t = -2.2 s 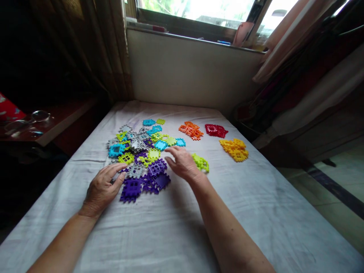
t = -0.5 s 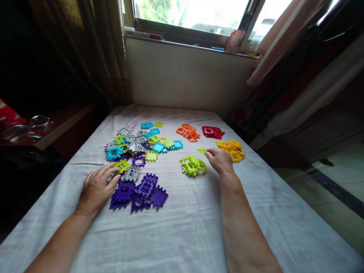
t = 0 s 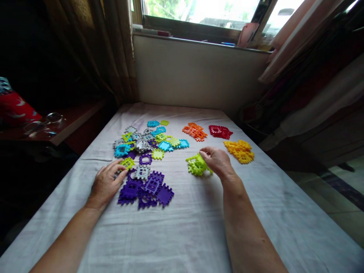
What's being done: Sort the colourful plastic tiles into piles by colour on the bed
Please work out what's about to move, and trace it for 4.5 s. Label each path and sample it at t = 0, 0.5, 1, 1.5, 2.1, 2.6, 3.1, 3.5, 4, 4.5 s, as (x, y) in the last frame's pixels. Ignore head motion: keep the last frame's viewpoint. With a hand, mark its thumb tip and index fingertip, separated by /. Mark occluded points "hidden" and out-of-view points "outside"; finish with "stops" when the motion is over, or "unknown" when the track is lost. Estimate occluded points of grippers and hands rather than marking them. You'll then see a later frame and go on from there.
lime green window tile: (128, 163) (144, 172) (198, 156) hidden hidden hidden hidden hidden hidden hidden
solid lime green tile: (158, 155) (158, 155) (158, 155) (158, 155) (164, 158) (200, 157) hidden hidden hidden hidden
solid lime green tile: (175, 142) (175, 142) (175, 142) (175, 142) (175, 142) (175, 142) (175, 142) (175, 142) (182, 145) (210, 156)
pile of lime green tiles: (198, 166) (198, 166) (198, 166) (198, 166) (198, 166) (198, 166) (206, 161) (214, 158) (214, 158) (210, 158)
left hand: (126, 170)/(125, 171) (139, 175)/(139, 174) (132, 172)/(133, 162) (127, 170)/(130, 161) (127, 169)/(128, 162) stops
right hand: (200, 153)/(198, 152) (151, 173)/(147, 168) (202, 152)/(199, 151) (188, 153)/(185, 151) (168, 159)/(167, 159) (206, 151)/(203, 152) (190, 161)/(191, 156) (183, 150)/(185, 143) (184, 151)/(184, 145) (210, 166)/(208, 157)

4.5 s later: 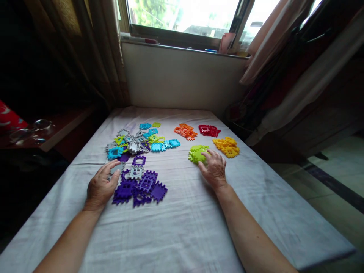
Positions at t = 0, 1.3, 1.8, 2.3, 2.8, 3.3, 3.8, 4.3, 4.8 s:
lime green round-hole tile: hidden (119, 142) (121, 149) (119, 147) (162, 145) (185, 154) (185, 156) (185, 156) hidden
lime green frame tile: hidden hidden hidden hidden hidden (157, 138) (156, 138) (168, 139) (189, 154)
bunch of light blue tiles: (115, 153) (115, 153) (112, 156) (109, 161) stops
left hand: (118, 169)/(120, 162) (115, 159)/(116, 154) (118, 154)/(116, 156) (121, 153)/(118, 146) (159, 143)/(157, 148) (182, 151)/(181, 154) (155, 141)/(152, 139) (168, 145)/(165, 141) (180, 155)/(178, 146)
right hand: (200, 162)/(198, 154) (191, 149)/(187, 149) (221, 148)/(216, 148) (220, 147)/(215, 148) (219, 147)/(214, 147) stops

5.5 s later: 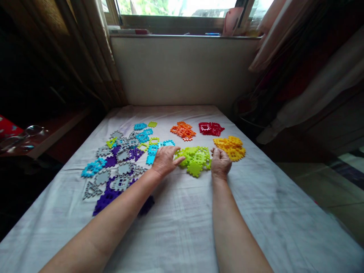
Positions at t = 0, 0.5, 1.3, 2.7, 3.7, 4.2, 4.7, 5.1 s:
lime green frame tile: (144, 146) (153, 146) (169, 145) hidden hidden hidden hidden hidden
solid lime green tile: (152, 124) (152, 124) (152, 124) (152, 124) (155, 124) (161, 128) (196, 153) (196, 154)
left hand: (182, 157)/(179, 150) (161, 149)/(158, 146) (170, 151)/(171, 149) (149, 142)/(148, 137) (156, 127)/(158, 126) (160, 132)/(161, 133) (193, 158)/(193, 159) (141, 145)/(143, 141)

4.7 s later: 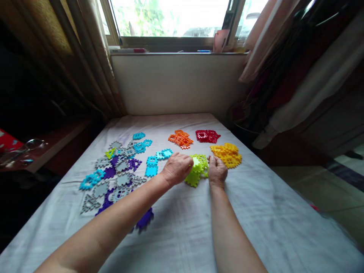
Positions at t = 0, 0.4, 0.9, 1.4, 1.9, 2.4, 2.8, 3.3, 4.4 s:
lime green cut-out tile: (110, 153) (110, 153) (111, 151) (182, 160) hidden hidden hidden hidden hidden
pile of lime green tiles: (196, 169) (196, 169) (196, 169) (196, 169) (196, 169) (193, 161) (194, 161) (199, 162) (199, 162)
left hand: (191, 167)/(191, 167) (141, 154)/(142, 151) (111, 155)/(109, 149) (179, 166)/(179, 154) (173, 172)/(173, 161) (107, 185)/(109, 176) (91, 182)/(95, 177) (91, 182)/(94, 177) (93, 185)/(95, 178)
right hand: (213, 156)/(208, 157) (213, 157)/(208, 157) (212, 157)/(208, 158) (213, 157)/(208, 157) (204, 159)/(205, 154) (184, 166)/(187, 155) (182, 165)/(186, 153) (162, 160)/(164, 152) (131, 143)/(136, 138)

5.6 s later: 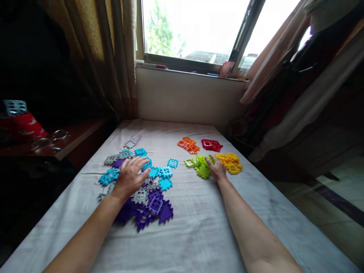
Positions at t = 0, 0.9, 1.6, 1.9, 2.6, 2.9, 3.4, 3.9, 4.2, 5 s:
pile of lime green tiles: (201, 165) (178, 164) (163, 146) (163, 147) (161, 144) stops
solid purple tile: (165, 212) (165, 212) (165, 212) (165, 212) (165, 212) (165, 212) (165, 212) (162, 202) (163, 193) (163, 193)
left hand: (149, 170)/(150, 163) (167, 186)/(167, 175) (169, 184)/(167, 174) (169, 184)/(167, 174) (168, 184)/(167, 174) (168, 183)/(167, 175) (161, 171)/(161, 164) (147, 213)/(144, 192) (141, 197)/(135, 181) (136, 209)/(134, 198)
right hand: (207, 158)/(208, 155) (174, 163)/(181, 153) (158, 141)/(164, 136) (167, 157)/(172, 147) (155, 156)/(160, 143) (156, 150)/(161, 141) (174, 181)/(173, 174) (160, 209)/(162, 189) (167, 194)/(166, 186) (166, 197)/(167, 188)

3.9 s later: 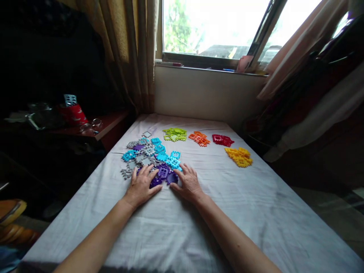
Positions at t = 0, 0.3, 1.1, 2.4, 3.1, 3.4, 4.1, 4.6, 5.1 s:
solid purple tile: (172, 178) (173, 171) (174, 172) (172, 172) (175, 171) (187, 167) (196, 168) hidden hidden
purple window tile: (163, 173) (163, 173) (163, 173) (163, 173) (163, 173) (163, 173) (167, 180) (196, 168) (199, 168)
left hand: (159, 186)/(158, 171) (155, 173)/(151, 160) (151, 182)/(150, 173) (153, 192)/(153, 183) (161, 183)/(163, 170) (161, 177)/(162, 175) (155, 174)/(157, 170) (130, 168)/(131, 163) (134, 170)/(135, 166)
right hand: (170, 185)/(172, 170) (176, 175)/(176, 168) (175, 177)/(177, 170) (174, 178)/(176, 173) (177, 175)/(177, 172) (188, 171)/(188, 168) (166, 186)/(166, 175) (195, 169)/(199, 164) (192, 170)/(194, 164)

